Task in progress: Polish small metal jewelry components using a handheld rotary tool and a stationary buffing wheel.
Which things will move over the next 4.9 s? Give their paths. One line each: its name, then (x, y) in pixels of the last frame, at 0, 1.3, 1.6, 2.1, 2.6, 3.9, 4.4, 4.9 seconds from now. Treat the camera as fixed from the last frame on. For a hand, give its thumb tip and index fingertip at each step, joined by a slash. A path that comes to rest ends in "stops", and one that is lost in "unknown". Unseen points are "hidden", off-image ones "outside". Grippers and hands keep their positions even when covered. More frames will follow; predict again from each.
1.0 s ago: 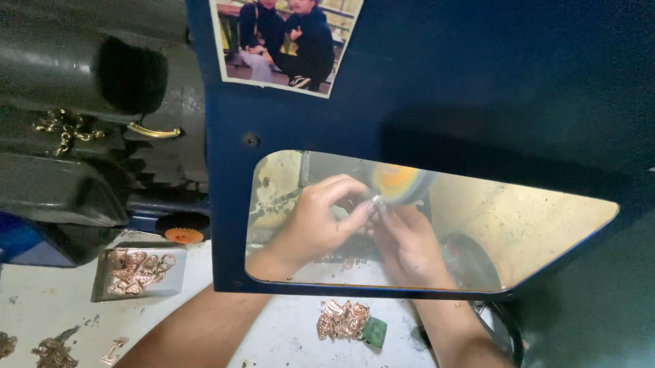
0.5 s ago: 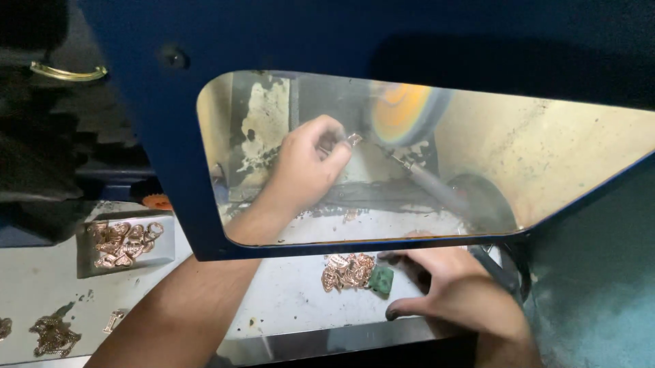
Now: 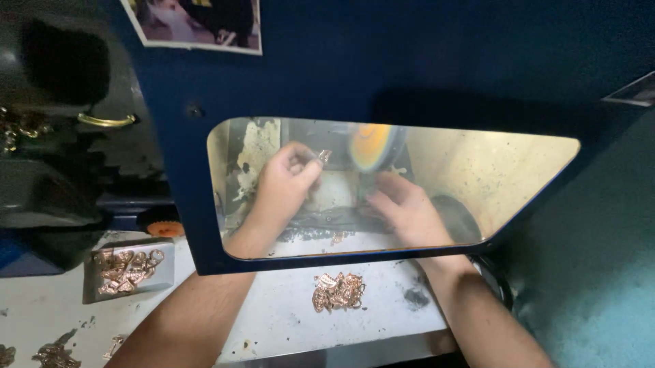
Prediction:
small metal jewelry piece: (324, 156) (356, 183) (357, 179) (354, 171) (358, 176) (350, 167) (356, 175) (357, 175)
green polishing compound block: (366, 187) hidden hidden (316, 139) stops
left hand: (318, 166)/(317, 164) (352, 185)/(354, 182) (360, 181)/(362, 180) (359, 180)/(360, 176) (359, 176)/(365, 177) (353, 167)/(359, 170) (356, 178)/(361, 177) (355, 175)/(363, 174)
right hand: (357, 199)/(362, 178) (357, 192)/(359, 187) (359, 178)/(366, 188) (354, 170)/(359, 181) (359, 179)/(363, 184) (360, 181)/(359, 184) (356, 191)/(359, 187) (358, 188)/(363, 195)

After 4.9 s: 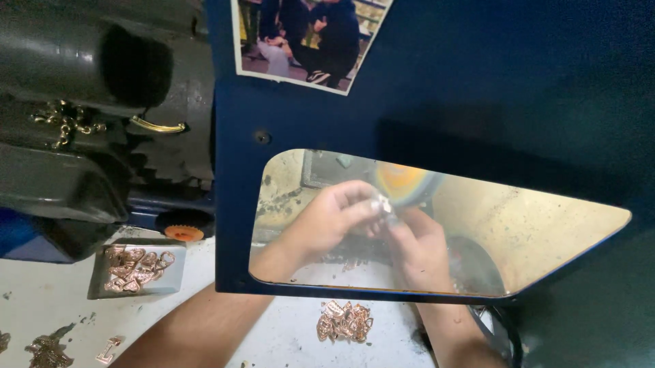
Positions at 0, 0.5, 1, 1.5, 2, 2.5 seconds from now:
left hand: (384, 205)/(390, 205) (383, 209)/(389, 203) (386, 213)/(390, 217) (383, 202)/(391, 204) (378, 214)/(381, 213) (366, 237)/(368, 235)
right hand: (384, 218)/(386, 225) (383, 219)/(385, 229) (390, 224)/(389, 222) (381, 213)/(382, 219) (386, 226)/(383, 231) (387, 268)/(381, 260)

